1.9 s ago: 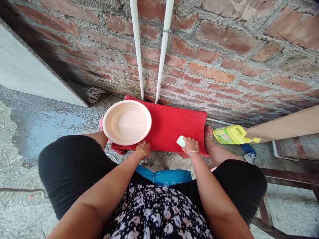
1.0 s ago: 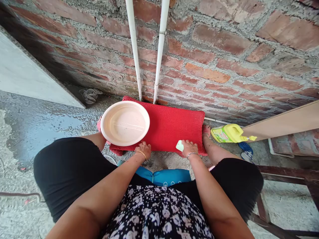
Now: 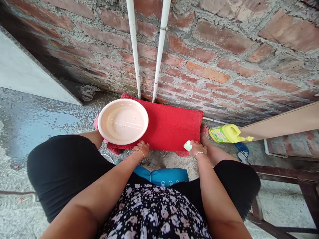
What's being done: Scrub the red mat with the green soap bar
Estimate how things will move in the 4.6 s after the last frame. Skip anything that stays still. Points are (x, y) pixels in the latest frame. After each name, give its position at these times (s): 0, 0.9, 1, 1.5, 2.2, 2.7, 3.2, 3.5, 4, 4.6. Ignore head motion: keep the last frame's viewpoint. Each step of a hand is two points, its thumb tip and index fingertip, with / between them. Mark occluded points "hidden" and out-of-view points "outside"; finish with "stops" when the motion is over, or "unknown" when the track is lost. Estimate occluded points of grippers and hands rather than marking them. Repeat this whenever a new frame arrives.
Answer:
pale green soap bar: (188, 145) (198, 139) (185, 134) (183, 136) (166, 128) (169, 122) (164, 119) (174, 120) (178, 124) (175, 134)
right hand: (191, 151)/(190, 144) (194, 142)/(200, 140) (182, 139)/(187, 134) (181, 140)/(185, 135) (167, 134)/(168, 128) (170, 128)/(172, 122) (165, 125)/(166, 119) (173, 125)/(175, 120) (175, 129)/(179, 124) (175, 140)/(177, 134)

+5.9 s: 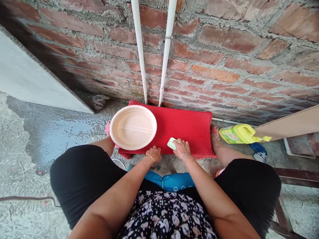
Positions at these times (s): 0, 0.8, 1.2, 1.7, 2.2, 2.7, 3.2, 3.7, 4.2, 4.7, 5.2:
pale green soap bar: (172, 143) (180, 147) (186, 149) (180, 151) (189, 154) (197, 153) (160, 141) (185, 140) (194, 139) (194, 142) (195, 133)
left hand: (161, 157)/(160, 151) (161, 157)/(160, 151) (161, 157)/(160, 153) (154, 167)/(156, 163) (157, 168)/(158, 163) (158, 166)/(158, 161) (158, 163)/(160, 161) (159, 164)/(161, 161) (161, 164)/(162, 160) stops
right hand: (176, 149)/(174, 142) (184, 153)/(182, 146) (189, 154)/(187, 148) (184, 157)/(182, 150) (193, 157)/(190, 153) (201, 157)/(198, 150) (165, 144)/(162, 141) (189, 144)/(186, 140) (199, 144)/(195, 139) (200, 147)/(195, 142) (200, 138)/(196, 133)

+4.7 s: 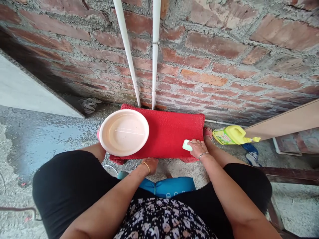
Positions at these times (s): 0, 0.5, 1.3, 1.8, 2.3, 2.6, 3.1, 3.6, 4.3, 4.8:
pale green soap bar: (187, 145) (187, 136) (170, 123) (161, 114) (160, 120) (179, 117) (162, 117) (167, 121) (172, 131) (163, 139)
right hand: (193, 150)/(188, 145) (193, 141)/(189, 135) (172, 126)/(171, 123) (164, 118)/(163, 114) (163, 125)/(161, 121) (181, 121)/(180, 118) (165, 121)/(164, 118) (169, 124)/(169, 122) (175, 135)/(173, 131) (163, 145)/(164, 138)

